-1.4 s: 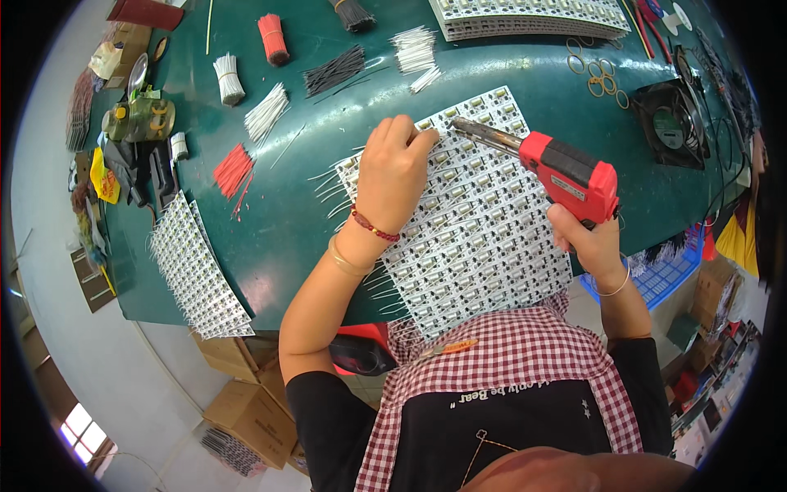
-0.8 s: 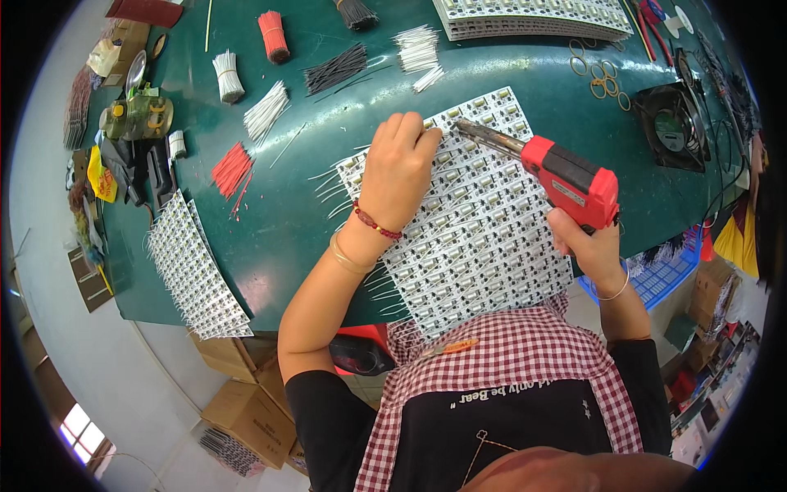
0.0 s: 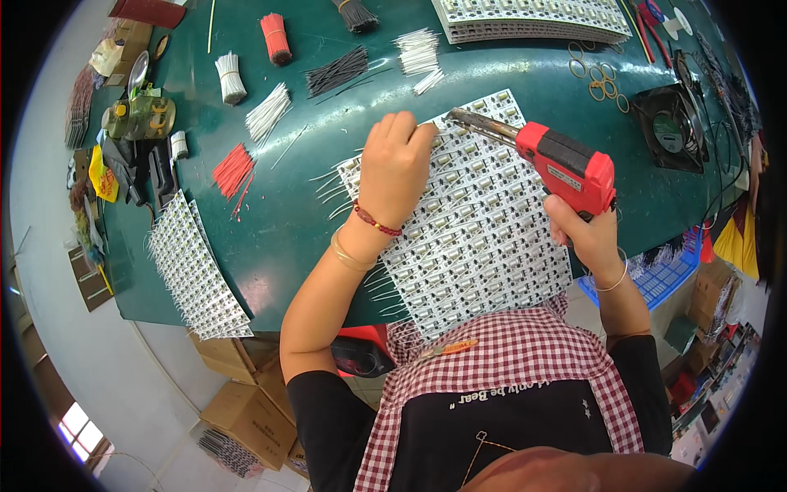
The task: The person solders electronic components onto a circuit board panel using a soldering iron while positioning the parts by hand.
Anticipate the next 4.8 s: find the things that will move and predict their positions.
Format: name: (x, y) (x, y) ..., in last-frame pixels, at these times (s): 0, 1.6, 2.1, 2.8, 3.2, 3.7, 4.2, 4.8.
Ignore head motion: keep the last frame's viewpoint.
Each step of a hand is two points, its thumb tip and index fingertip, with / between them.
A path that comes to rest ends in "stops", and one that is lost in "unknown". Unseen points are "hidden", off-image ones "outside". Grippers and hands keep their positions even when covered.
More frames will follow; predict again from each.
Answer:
red soldering gun: (561, 162) (572, 164) (567, 159) (546, 171) (547, 167) (556, 164) (593, 164) (622, 182)
right hand: (544, 203)/(549, 193) (550, 203)/(554, 182) (548, 198)/(552, 187) (530, 205)/(536, 200) (533, 204)/(539, 203) (539, 201)/(545, 203) (568, 199)/(570, 188) (598, 210)/(594, 191)

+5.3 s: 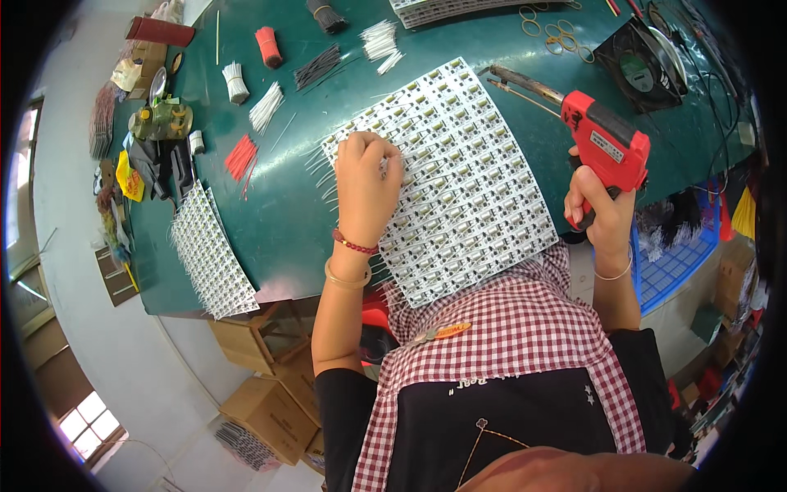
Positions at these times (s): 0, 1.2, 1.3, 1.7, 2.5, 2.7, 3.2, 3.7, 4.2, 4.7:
red soldering gun: (601, 137) (592, 141) (593, 140) (596, 134) (581, 154) (559, 175) (579, 153) (596, 148) (604, 144) (613, 143)
left hand: (393, 157)/(391, 156) (408, 160)/(405, 161) (401, 163)/(398, 163) (360, 177)/(359, 174) (417, 156)/(416, 154) (416, 156)/(414, 156) (385, 91)/(381, 92) (382, 62)/(380, 53) (382, 63)/(380, 59) (377, 66)/(380, 61)
right hand: (579, 167)/(572, 151) (572, 172)/(565, 152) (574, 172)/(568, 153) (580, 163)/(569, 147) (568, 182)/(555, 167) (548, 203)/(539, 187) (565, 182)/(554, 167) (581, 174)/(569, 158) (589, 167)/(577, 152) (598, 164)/(584, 149)

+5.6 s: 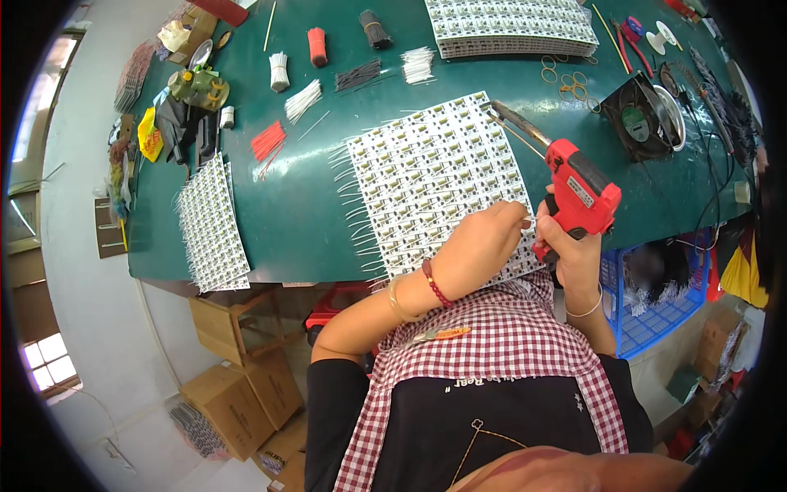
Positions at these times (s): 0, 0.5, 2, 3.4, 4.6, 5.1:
red soldering gun: (578, 182) (573, 193) (576, 266) (593, 295) (579, 319) (575, 316)
small bunch of white wires: (530, 219) (528, 237) (536, 283) (490, 277) (501, 271) (495, 263)
left hand: (516, 223)/(519, 219) (515, 243)/(520, 235) (529, 284)/(536, 278) (469, 278)/(480, 268) (478, 278)/(488, 262) (470, 268)/(487, 257)
right hand: (543, 217)/(553, 186) (541, 225)/(549, 199) (543, 282)/(548, 272) (567, 313)/(571, 280) (552, 336)/(556, 329) (548, 334)/(552, 326)

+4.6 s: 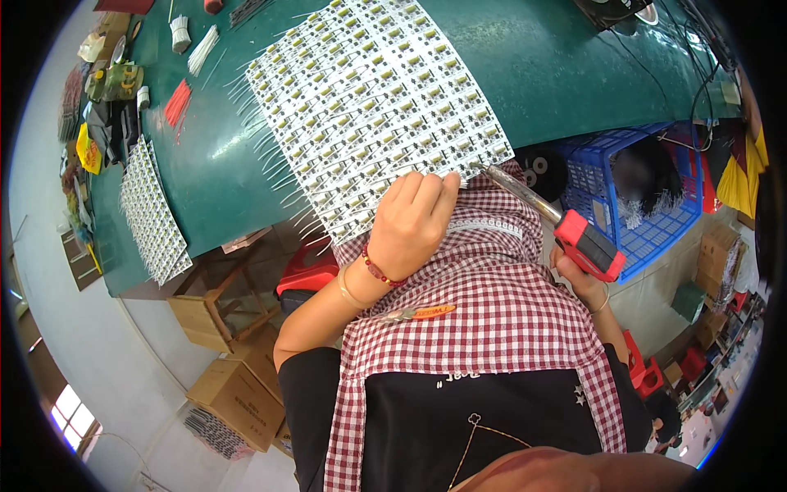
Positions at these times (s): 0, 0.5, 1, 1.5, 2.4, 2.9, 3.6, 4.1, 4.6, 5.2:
small bunch of white wires: (465, 180) (453, 170) (459, 170) (459, 170) (461, 170) (455, 162) stops
left hand: (441, 197)/(450, 174) (427, 185)/(445, 166) (434, 187)/(452, 167) (437, 188)/(451, 166) (439, 187)/(451, 165) (429, 183)/(446, 162) (433, 182)/(446, 158) (436, 182)/(448, 163) unknown

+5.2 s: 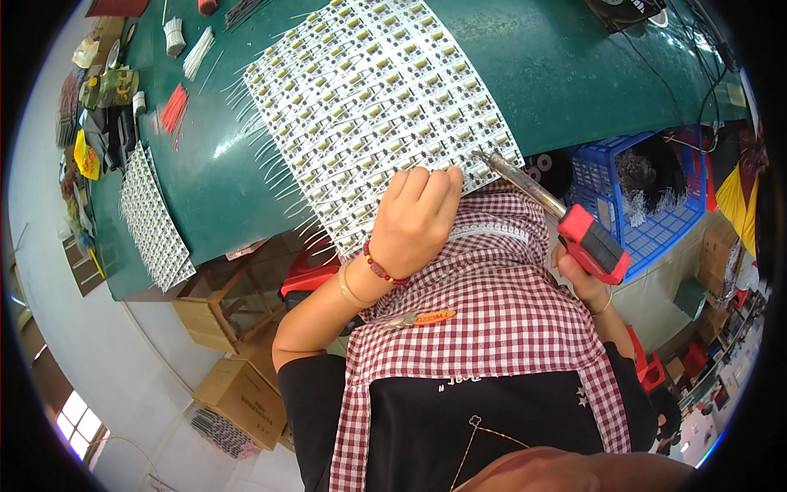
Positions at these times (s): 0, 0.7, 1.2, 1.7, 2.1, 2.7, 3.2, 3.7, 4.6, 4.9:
small bunch of white wires: (464, 170) (447, 180) (457, 161) stops
left hand: (443, 191)/(457, 168) (421, 190)/(438, 169) (429, 178)/(447, 160) stops

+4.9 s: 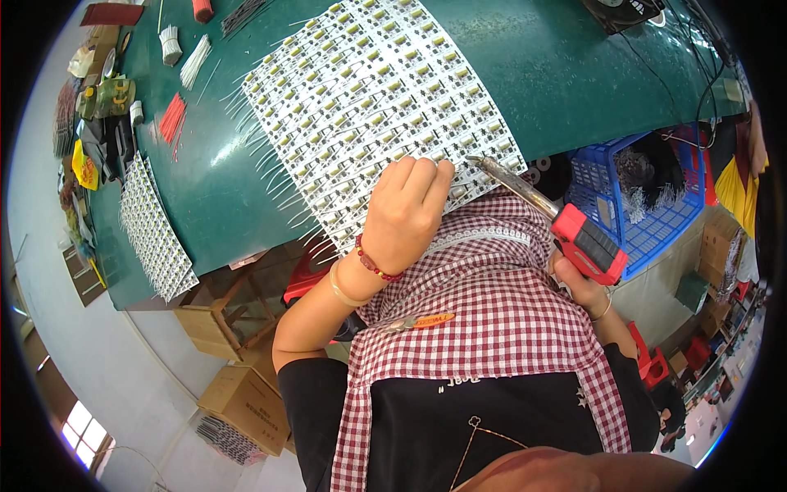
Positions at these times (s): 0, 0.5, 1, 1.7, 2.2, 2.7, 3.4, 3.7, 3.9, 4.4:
red soldering gun: (580, 236) (586, 229) (572, 227) (579, 230) (579, 227) (577, 229) (585, 228) (585, 221) (577, 218) (572, 221)
small bunch of white wires: (456, 165) (438, 177) (451, 158) (452, 159) (452, 151) (450, 149) (450, 147) (449, 148) (449, 143) (450, 141)
left hand: (432, 180)/(448, 167) (410, 191)/(428, 173) (429, 179)/(444, 159) (428, 180)/(442, 162) (422, 169)/(441, 152) (426, 169)/(439, 153) (425, 166)/(443, 152) (420, 167)/(435, 149) (422, 164)/(439, 146) (429, 167)/(438, 147)
right hand: (551, 267)/(552, 248) (557, 262)/(553, 248) (544, 260)/(545, 239) (548, 259)/(548, 243) (547, 258)/(548, 241) (547, 260)/(548, 244) (551, 262)/(548, 250) (551, 253)/(549, 243) (547, 253)/(546, 239) (544, 253)/(545, 235)

